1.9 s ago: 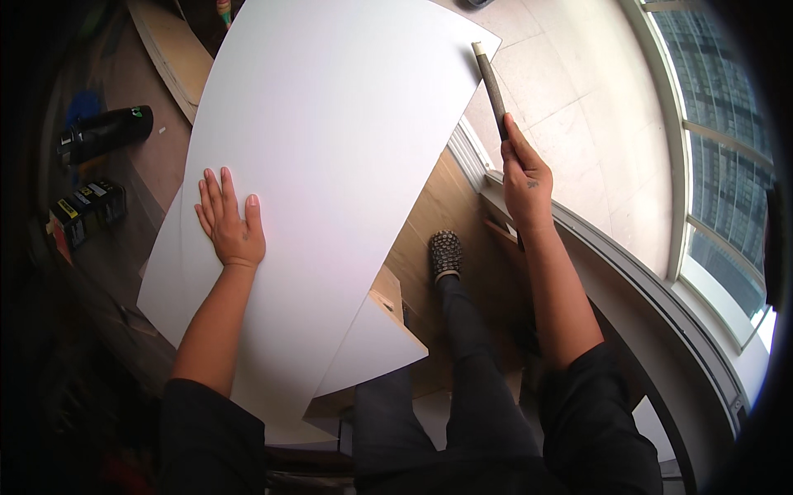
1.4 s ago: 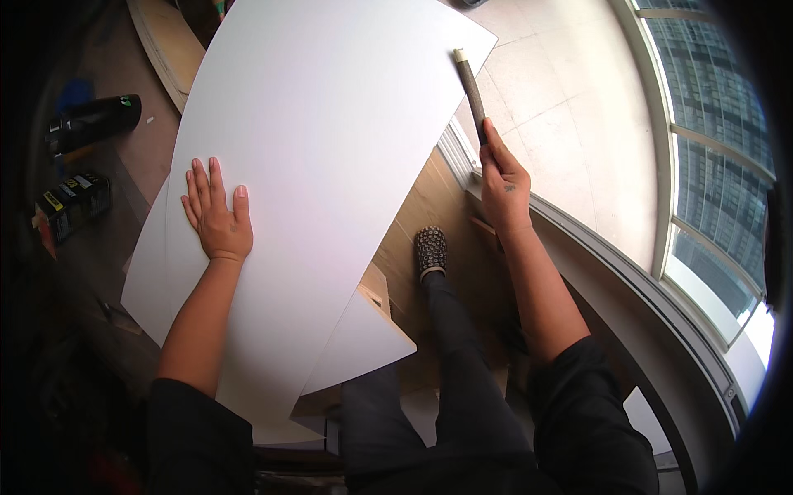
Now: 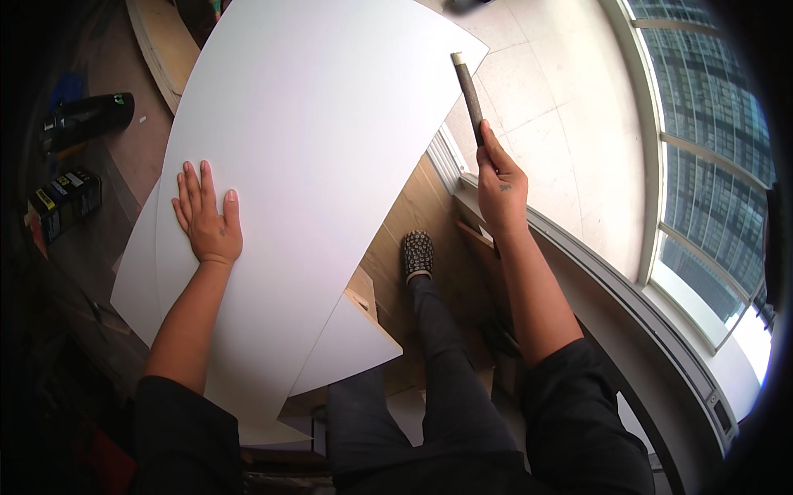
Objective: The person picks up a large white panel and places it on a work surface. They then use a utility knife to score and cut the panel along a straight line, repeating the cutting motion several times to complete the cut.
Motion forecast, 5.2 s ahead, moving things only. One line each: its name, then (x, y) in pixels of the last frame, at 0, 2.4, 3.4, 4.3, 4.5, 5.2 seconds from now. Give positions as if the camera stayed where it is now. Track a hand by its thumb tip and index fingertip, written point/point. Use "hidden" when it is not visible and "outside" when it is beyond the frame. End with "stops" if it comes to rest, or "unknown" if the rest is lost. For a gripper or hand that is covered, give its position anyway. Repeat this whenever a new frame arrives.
metal file with black handle: (480, 136) (491, 116) (498, 82) (505, 61) (507, 62) (518, 73)
right hand: (483, 138)/(484, 115) (491, 109)/(492, 87) (496, 83)/(499, 63) (487, 31)/(489, 45) (483, 45)/(487, 49) (490, 54)/(493, 58)

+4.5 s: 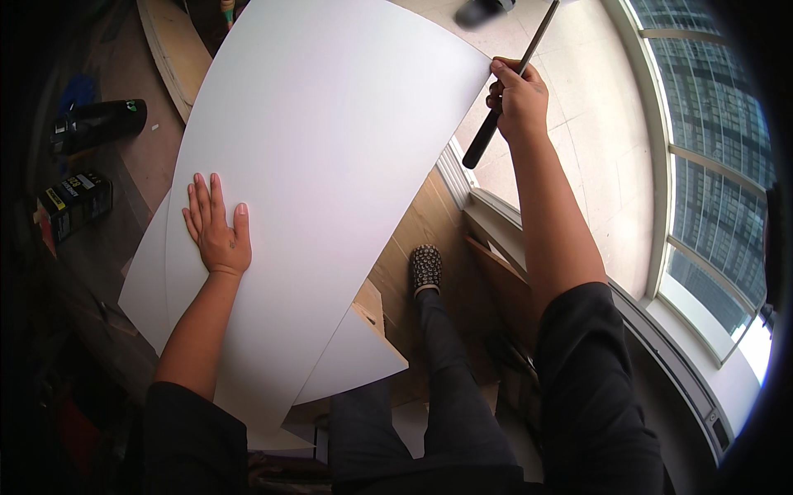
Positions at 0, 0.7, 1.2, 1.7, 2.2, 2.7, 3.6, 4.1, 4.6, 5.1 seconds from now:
metal file with black handle: (514, 78) (525, 90) (479, 142) (461, 199) (445, 200) (420, 243) (423, 222) (435, 210) (450, 173) (469, 153)
right hand: (490, 61)/(495, 64) (497, 70)/(501, 74) (452, 118)/(464, 140) (455, 205)/(456, 191) (443, 209)/(446, 176) (424, 253)/(419, 223) (427, 228)/(421, 195) (437, 207)/(432, 179) (450, 174)/(444, 143) (458, 158)/(458, 129)

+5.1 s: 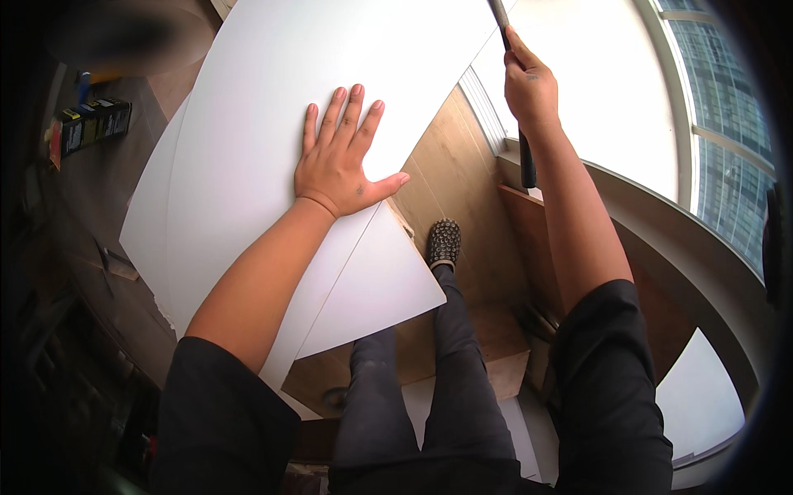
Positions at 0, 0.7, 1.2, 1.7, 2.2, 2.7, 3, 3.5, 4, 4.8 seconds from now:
metal file with black handle: (513, 59) (444, 139) (426, 162) (426, 173) (437, 124) (449, 114) (462, 98) (502, 249) (495, 268) (440, 182)
right hand: (503, 61)/(501, 39) (448, 159)/(439, 122) (429, 175)/(422, 146) (430, 185)/(421, 154) (437, 153)/(431, 114) (446, 131)/(444, 97) (458, 104)/(461, 76) (499, 245)/(510, 218) (491, 264)/(499, 242) (419, 187)/(427, 152)

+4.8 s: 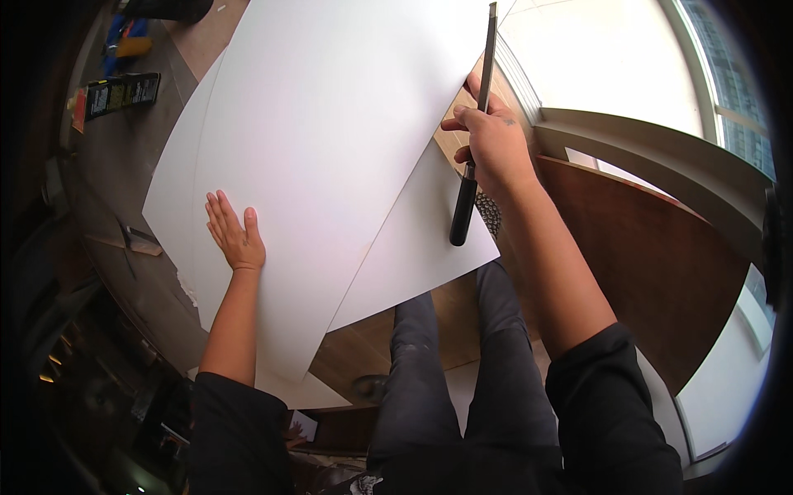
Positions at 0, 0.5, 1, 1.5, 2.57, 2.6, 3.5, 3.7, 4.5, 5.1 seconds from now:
metal file with black handle: (481, 114) (479, 128) (509, 108) (492, 89) (472, 170) (470, 169) (455, 159) (456, 159) (461, 152) (462, 106)
right hand: (461, 115)/(465, 90) (460, 119)/(462, 97) (486, 79)/(483, 79) (470, 69)/(468, 77) (464, 169)/(477, 185) (461, 167)/(476, 183) (442, 155)/(463, 175) (444, 152)/(460, 172) (450, 137)/(459, 161) (452, 107)/(456, 134)

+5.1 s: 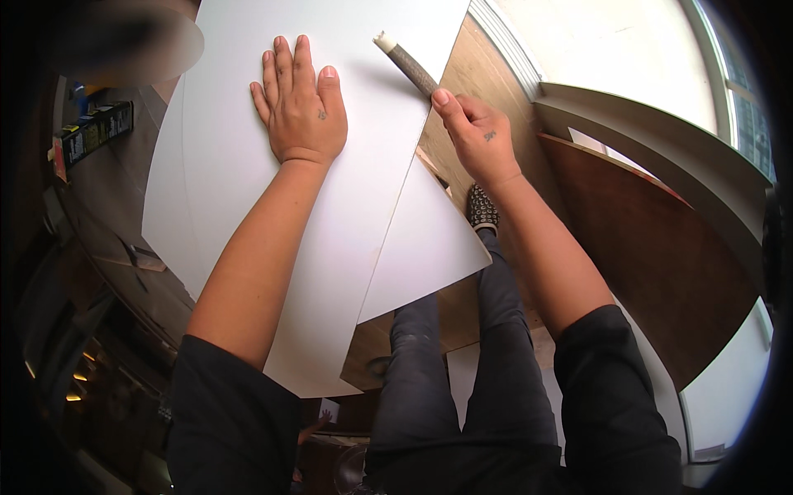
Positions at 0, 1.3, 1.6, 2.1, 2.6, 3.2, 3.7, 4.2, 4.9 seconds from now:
metal file with black handle: (446, 101) (461, 59) (467, 24) (554, 200) (555, 243) (548, 262) (555, 252) (536, 276) (545, 282)
right hand: (434, 106)/(443, 133) (452, 47)/(461, 90) (455, 19)/(468, 60) (542, 185)/(545, 202) (545, 230)/(546, 243) (537, 249)/(536, 258) (536, 238)/(542, 248) (517, 266)/(523, 269) (529, 271)/(531, 265)

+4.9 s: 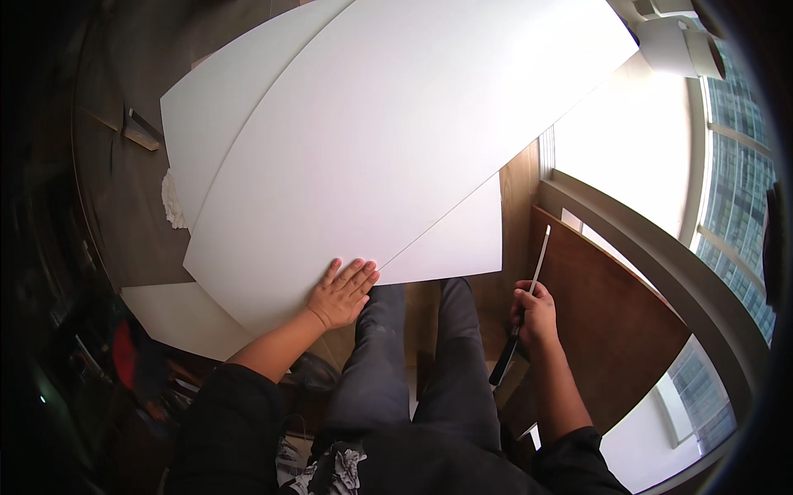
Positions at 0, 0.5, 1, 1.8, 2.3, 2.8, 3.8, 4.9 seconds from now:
metal file with black handle: (527, 301) (546, 285) (541, 296) (524, 309) (524, 311) (521, 309) (556, 163) (579, 105)
large white panel: (396, 130) (396, 130) (396, 130) (396, 130) (396, 130) (396, 130) (383, 143) (411, 177)
left hand: (364, 298)/(375, 270) (338, 365)/(338, 368) (402, 349)/(400, 327) (383, 336)/(388, 342) outside/(537, 490) outside (281, 326)/(304, 320) (381, 349)/(406, 340)
right hand: (518, 288)/(519, 285) (535, 272)/(532, 285) (527, 281)/(530, 289) (509, 303)/(511, 303) (510, 306)/(511, 307) (508, 306)/(510, 307) (561, 133)/(545, 133) (571, 83)/(567, 89)

